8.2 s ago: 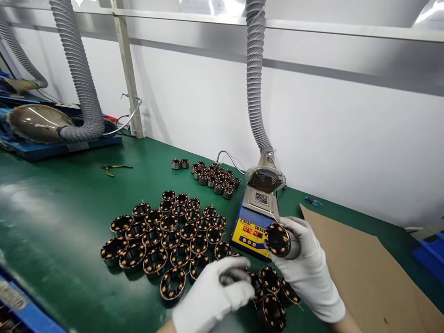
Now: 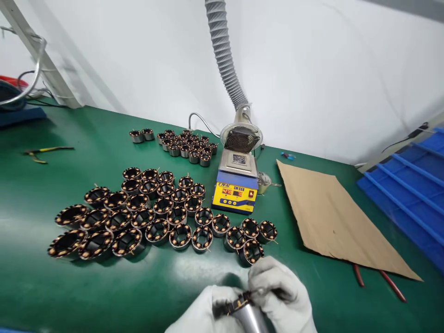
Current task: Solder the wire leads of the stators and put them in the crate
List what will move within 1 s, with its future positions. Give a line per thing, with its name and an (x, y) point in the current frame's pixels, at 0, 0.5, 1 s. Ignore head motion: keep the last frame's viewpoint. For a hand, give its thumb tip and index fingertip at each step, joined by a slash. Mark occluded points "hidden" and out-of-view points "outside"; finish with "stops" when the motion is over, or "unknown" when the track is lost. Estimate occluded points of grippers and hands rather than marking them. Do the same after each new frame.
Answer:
copper-wound stator with steel casing: (248, 314) (237, 280) (237, 282)
left hand: (258, 320)/(257, 319) (243, 300)/(240, 245) (223, 237)/(230, 237)
right hand: (266, 282)/(265, 285) (251, 274)/(233, 260) (254, 279)/(232, 269)

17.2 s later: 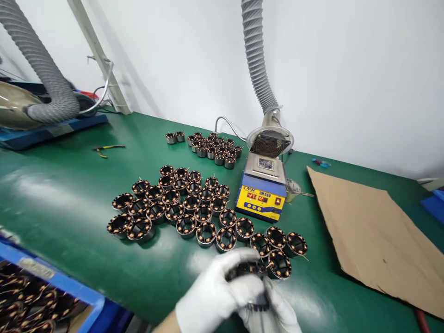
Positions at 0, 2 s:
copper-wound stator with steel casing: (248, 284) (247, 294)
left hand: (250, 258)/(256, 255) (253, 245)/(257, 246)
right hand: (264, 281)/(244, 274) (239, 286)/(253, 271)

